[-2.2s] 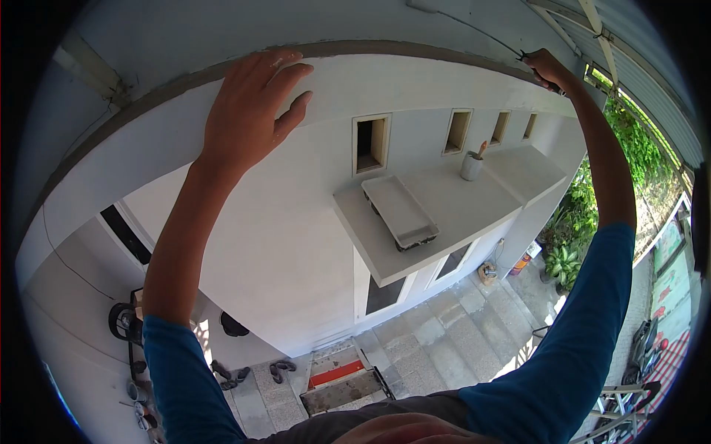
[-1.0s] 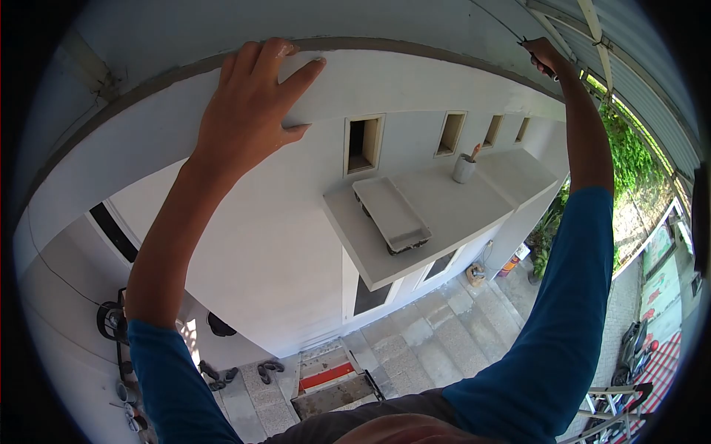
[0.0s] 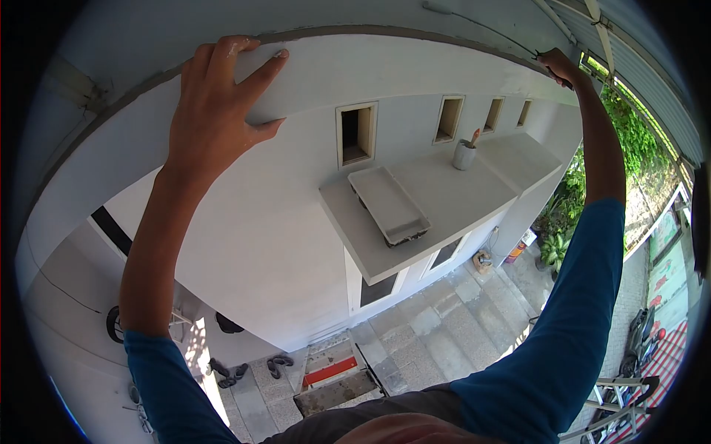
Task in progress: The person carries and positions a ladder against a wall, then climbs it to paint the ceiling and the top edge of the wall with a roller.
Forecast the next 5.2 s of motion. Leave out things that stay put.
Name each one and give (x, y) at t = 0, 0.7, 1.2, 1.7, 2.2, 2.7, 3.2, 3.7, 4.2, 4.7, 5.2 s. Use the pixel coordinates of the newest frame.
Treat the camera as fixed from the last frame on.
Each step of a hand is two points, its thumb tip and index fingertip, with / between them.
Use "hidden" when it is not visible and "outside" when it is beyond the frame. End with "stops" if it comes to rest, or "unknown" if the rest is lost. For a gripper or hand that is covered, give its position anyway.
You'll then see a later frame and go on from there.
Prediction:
long-handled paint roller: (508, 38) (510, 36) (509, 38) (504, 11) (511, 35) (512, 48) (509, 15) (506, 25) (503, 30) outside (499, 30)
right hand: (538, 57)/(548, 67) (533, 53)/(542, 65) (535, 54)/(543, 67) (511, 22)/(521, 37) (530, 52)/(539, 64) (541, 66)/(548, 76) (523, 26)/(531, 39) (528, 42)/(534, 54) (530, 52)/(530, 55) (504, 1)/(516, 17) (526, 49)/(530, 58)

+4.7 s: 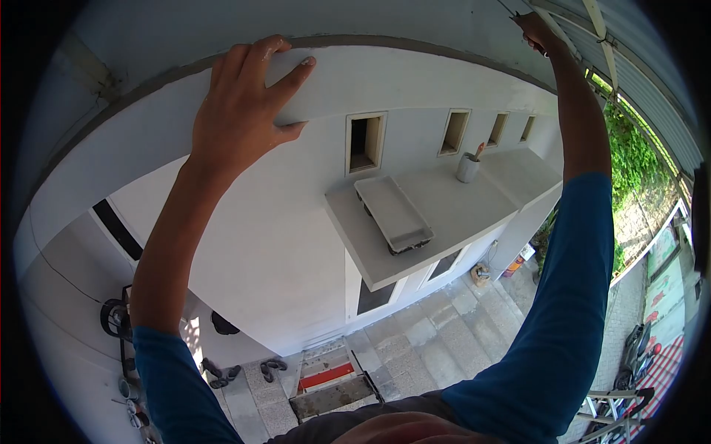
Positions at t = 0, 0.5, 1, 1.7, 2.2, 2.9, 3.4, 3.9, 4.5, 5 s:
long-handled paint roller: (507, 8) (508, 47) (501, 43) (498, 34) (493, 4) (507, 25) (485, 41) (480, 21) outside outside
right hand: (514, 19)/(525, 35) (533, 67)/(537, 75) (525, 63)/(523, 65) (517, 49)/(522, 57) (496, 9)/(506, 25) (494, 10)/(505, 27) (518, 63)/(522, 70) (499, 41)/(507, 50) (479, 2)/(490, 14) (482, 14)/(494, 30)

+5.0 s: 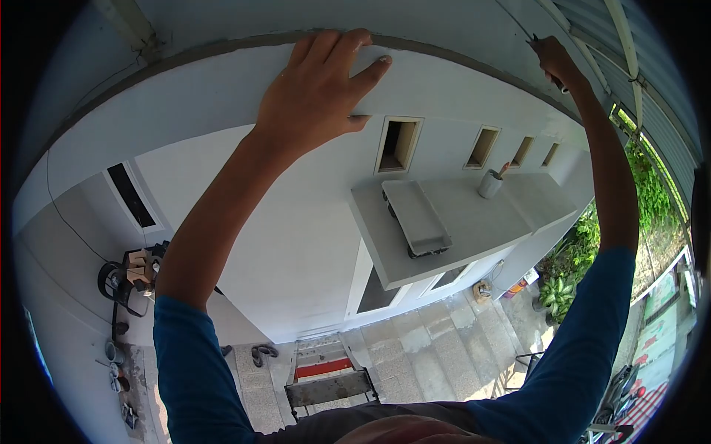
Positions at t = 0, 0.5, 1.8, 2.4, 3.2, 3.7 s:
long-handled paint roller: (519, 24) (511, 68) (531, 60) (534, 80) (546, 97) (562, 155)
right hand: (530, 43)/(539, 59) (539, 92)/(547, 106) (549, 78)/(558, 95) (562, 98)/(568, 112) (556, 103)/(563, 115) (567, 187)/(558, 189)

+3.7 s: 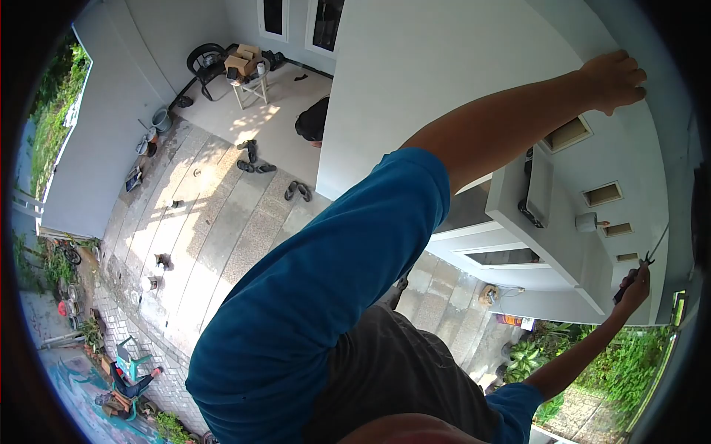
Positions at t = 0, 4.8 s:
long-handled paint roller: (657, 244) (538, 256)
right hand: (645, 264)/(639, 260) (517, 301)/(528, 291)

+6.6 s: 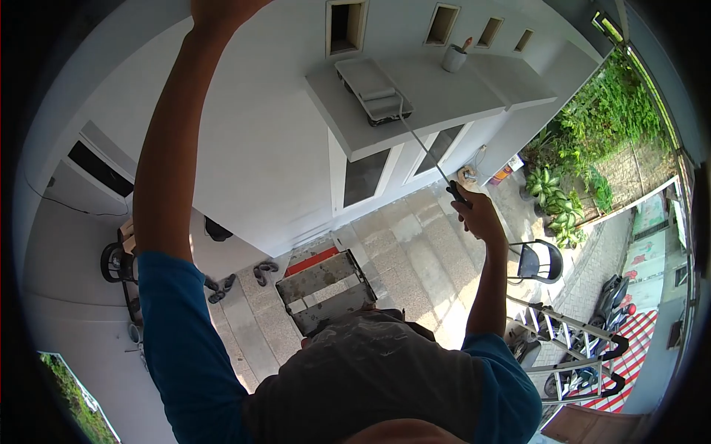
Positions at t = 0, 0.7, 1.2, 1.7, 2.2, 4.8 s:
right hand: (454, 204)/(457, 184) (466, 210)/(470, 183) (454, 193)/(454, 168) (454, 188)/(449, 169) (473, 198)/(459, 192) unknown

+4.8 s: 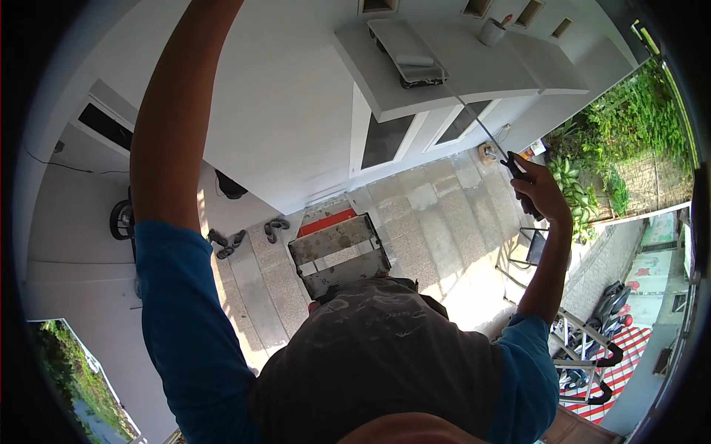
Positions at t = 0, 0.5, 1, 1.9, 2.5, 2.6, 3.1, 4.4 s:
long-handled paint roller: hidden hidden (462, 100) (570, 142) hidden hidden hidden hidden

